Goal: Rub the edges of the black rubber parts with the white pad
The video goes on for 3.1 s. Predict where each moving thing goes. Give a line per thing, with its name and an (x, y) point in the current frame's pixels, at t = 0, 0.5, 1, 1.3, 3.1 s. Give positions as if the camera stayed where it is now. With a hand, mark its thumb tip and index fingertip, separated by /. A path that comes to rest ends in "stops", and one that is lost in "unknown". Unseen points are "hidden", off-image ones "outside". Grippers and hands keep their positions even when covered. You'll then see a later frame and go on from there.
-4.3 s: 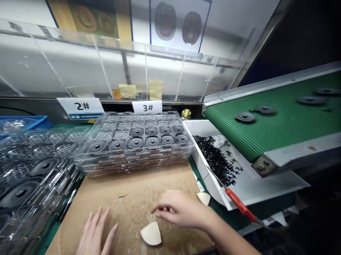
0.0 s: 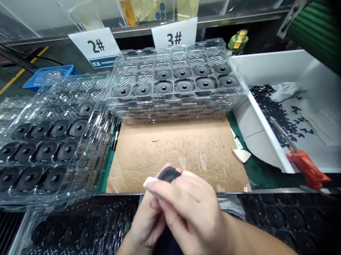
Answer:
black rubber part: hidden (160, 193) (161, 203) (155, 192) (172, 206)
white wedge-shaped pad: (151, 185) (180, 189) (138, 191) (181, 182) (149, 192)
right hand: (179, 201)/(161, 182) (186, 195)/(170, 187) (160, 195)/(142, 193) (184, 178)/(174, 175) (178, 198)/(155, 198)

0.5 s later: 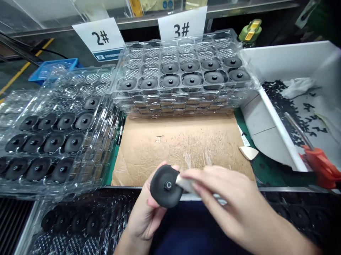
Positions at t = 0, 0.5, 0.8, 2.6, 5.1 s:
black rubber part: (167, 186) (168, 196) (161, 186) (179, 199) (171, 200)
white wedge-shaped pad: (186, 183) (143, 184) (183, 177) (160, 186) (155, 192)
left hand: (162, 195)/(163, 166) (159, 186)/(169, 165) (143, 192)/(162, 166) (169, 198)/(181, 173) (165, 195)/(170, 173)
right hand: (194, 189)/(178, 180) (169, 188)/(150, 185) (188, 173)/(178, 170) (187, 191)/(164, 190) (177, 197)/(154, 195)

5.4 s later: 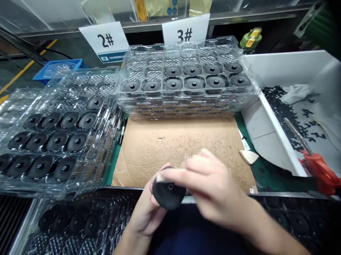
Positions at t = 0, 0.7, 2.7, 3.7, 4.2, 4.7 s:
black rubber part: (169, 191) (167, 176) hidden hidden (163, 180) (162, 179)
white wedge-shaped pad: (161, 177) (153, 184) (171, 158) (159, 162) (205, 166) (152, 191)
right hand: (183, 190)/(162, 185) (188, 189)/(165, 181) (188, 168)/(171, 162) (174, 179)/(160, 160) (203, 172)/(196, 155) (172, 204)/(155, 189)

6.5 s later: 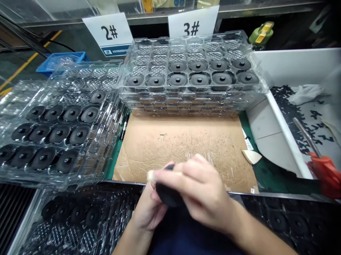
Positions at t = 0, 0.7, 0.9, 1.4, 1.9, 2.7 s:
black rubber part: (170, 190) (163, 185) (165, 185) (167, 179) (169, 177) (169, 181)
white wedge-shaped pad: (152, 176) (194, 189) (194, 190) (193, 186) (166, 183) (187, 163)
left hand: (160, 188)/(171, 165) (146, 193)/(162, 165) (151, 192)/(164, 165) (151, 186)/(165, 162) (168, 187)/(170, 165) (149, 190)/(168, 163)
right hand: (181, 188)/(160, 177) (194, 186)/(187, 178) (195, 189)/(186, 179) (195, 183)/(187, 175) (173, 192)/(157, 179) (193, 164)/(187, 155)

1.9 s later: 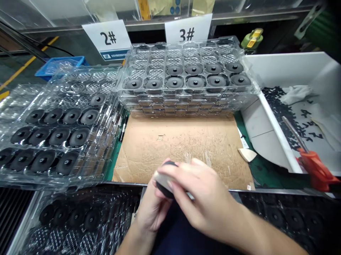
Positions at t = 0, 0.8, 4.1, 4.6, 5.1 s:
black rubber part: (167, 177) (168, 181) (155, 71) stops
black rubber part: hidden hidden outside (209, 197) (196, 226)
white wedge-shaped pad: (164, 182) (184, 164) stops
left hand: (166, 185)/(167, 165) (147, 188)/(166, 162) unknown
right hand: (170, 189)/(155, 177) (190, 164)/(184, 156) outside (216, 251)/(186, 192) (215, 253)/(173, 218)

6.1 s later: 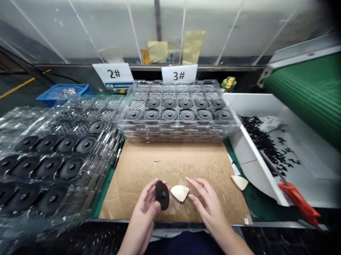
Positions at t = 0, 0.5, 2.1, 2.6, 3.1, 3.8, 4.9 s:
black rubber part: (162, 195) (148, 184) (178, 184) (182, 210) (171, 189) (163, 187) (165, 202)
white wedge-shaped pad: (180, 193) (171, 190) (167, 194) (189, 172) (185, 177) (168, 202) (186, 175)
left hand: (158, 202)/(158, 182) (136, 187)/(143, 172) (180, 199)/(182, 181) (176, 207)/(188, 190) (158, 190)/(167, 174) (166, 188)/(165, 172) (163, 202)/(165, 183)
right hand: (189, 199)/(183, 184) (176, 192)/(170, 185) (188, 200)/(174, 198) (188, 172)/(179, 171) (189, 180)/(186, 171) (174, 197)/(161, 185) (189, 177)/(181, 168)

